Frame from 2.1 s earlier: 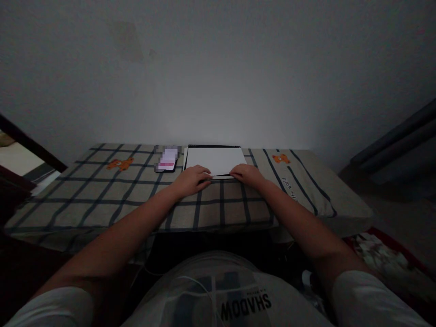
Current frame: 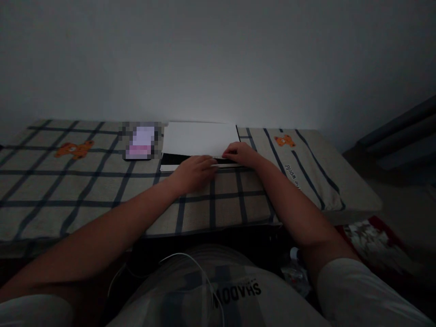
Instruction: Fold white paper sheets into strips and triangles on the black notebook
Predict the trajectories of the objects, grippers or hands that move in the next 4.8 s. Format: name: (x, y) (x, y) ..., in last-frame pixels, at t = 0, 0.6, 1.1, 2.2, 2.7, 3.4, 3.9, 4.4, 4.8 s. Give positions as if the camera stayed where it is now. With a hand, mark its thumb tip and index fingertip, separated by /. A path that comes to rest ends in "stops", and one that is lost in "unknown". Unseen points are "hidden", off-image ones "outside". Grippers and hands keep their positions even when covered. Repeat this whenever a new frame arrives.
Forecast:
left hand: (214, 174)/(219, 169) (219, 179)/(219, 163) (219, 178)/(219, 162) (231, 174)/(226, 161) (231, 175)/(227, 161) (233, 179)/(232, 163) (234, 181)/(236, 164) (234, 181)/(236, 164) unknown
right hand: (223, 157)/(223, 158) (224, 157)/(224, 160) (225, 157)/(228, 158) (231, 157)/(235, 159) (236, 156)/(241, 160) (236, 157)/(241, 160) (238, 157)/(243, 160) (242, 157)/(244, 158) (242, 151)/(243, 153)

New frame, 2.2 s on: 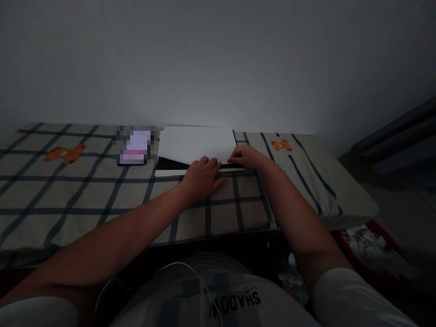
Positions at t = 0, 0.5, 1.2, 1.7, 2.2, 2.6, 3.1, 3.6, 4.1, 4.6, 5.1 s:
left hand: (228, 179)/(223, 166) (228, 180)/(224, 166) (230, 185)/(229, 168) (231, 186)/(233, 169) (231, 187)/(234, 169) unknown
right hand: (228, 161)/(232, 164) (234, 161)/(238, 165) (233, 162)/(239, 165) (236, 162)/(240, 164) (239, 161)/(242, 163) (239, 156)/(240, 158) (241, 163)/(241, 163) (235, 163)/(238, 165) (235, 164)/(237, 166) (241, 164)/(243, 168) (244, 160)/(247, 164)

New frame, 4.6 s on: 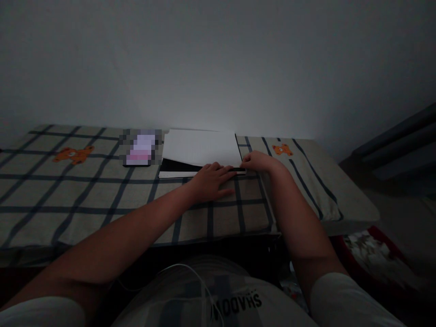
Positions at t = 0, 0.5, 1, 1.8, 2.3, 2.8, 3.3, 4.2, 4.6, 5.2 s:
left hand: (235, 193)/(237, 173) (234, 192)/(237, 174) (230, 187)/(233, 174) (211, 166)/(208, 166) (226, 179)/(225, 176) (227, 181)/(227, 174) (227, 183)/(228, 175) (224, 178)/(222, 176) (224, 177)/(223, 176) (219, 171)/(220, 168)
right hand: (242, 167)/(245, 171) (246, 163)/(248, 167) (235, 166)/(236, 167) (226, 165)/(228, 165) (227, 166)/(228, 166) (230, 165)/(228, 166) (229, 169)/(225, 170) (236, 167)/(240, 171) (245, 164)/(249, 169) (230, 166)/(229, 167)

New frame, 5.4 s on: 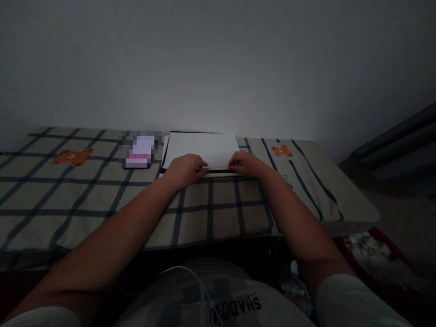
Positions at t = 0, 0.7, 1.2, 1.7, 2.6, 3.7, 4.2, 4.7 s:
white paper sheet: (202, 151) (206, 151) (209, 151) (209, 150) (209, 150) (211, 151) (207, 152) (207, 151)
left hand: (209, 169)/(207, 166) (210, 168)/(206, 169) (211, 168)/(204, 170) (214, 172)/(216, 172) (221, 178)/(223, 176) (203, 168)/(202, 165) (203, 168)/(201, 170) (204, 168)/(197, 169)
right hand: (230, 168)/(230, 169) (223, 168)/(224, 169) (223, 169)/(225, 170) (223, 169)/(225, 169) (225, 173)/(225, 174) (225, 169)/(224, 171) (213, 168)/(214, 168) (214, 168)/(215, 169)

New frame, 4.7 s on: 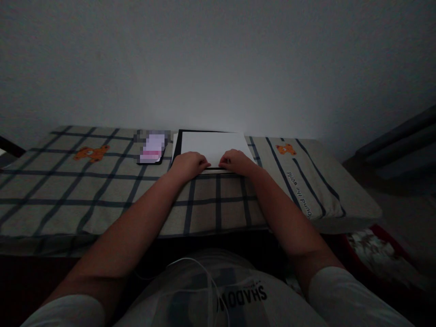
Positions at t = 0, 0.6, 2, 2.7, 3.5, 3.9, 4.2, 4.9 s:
left hand: (210, 165)/(204, 165) (210, 164)/(204, 164) (222, 177)/(220, 176) (219, 176)/(215, 175) (208, 177)/(209, 171) (204, 177)/(206, 171) (200, 177)/(201, 170) (198, 176)/(193, 169)

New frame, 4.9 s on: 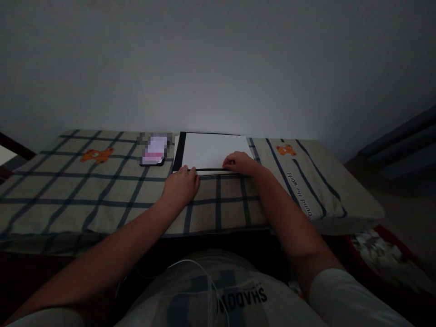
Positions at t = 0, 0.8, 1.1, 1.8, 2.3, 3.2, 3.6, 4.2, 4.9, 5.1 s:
left hand: (199, 176)/(194, 170) (214, 183)/(219, 174) (222, 182)/(219, 172) stops
right hand: (224, 167)/(224, 167) (223, 174)/(219, 172) (225, 175)/(221, 170) (227, 176)/(223, 171) (226, 177)/(221, 172) (226, 175)/(223, 172) (227, 175)/(222, 171) (233, 171)/(230, 172) (241, 167)/(239, 167) (230, 173)/(224, 169)

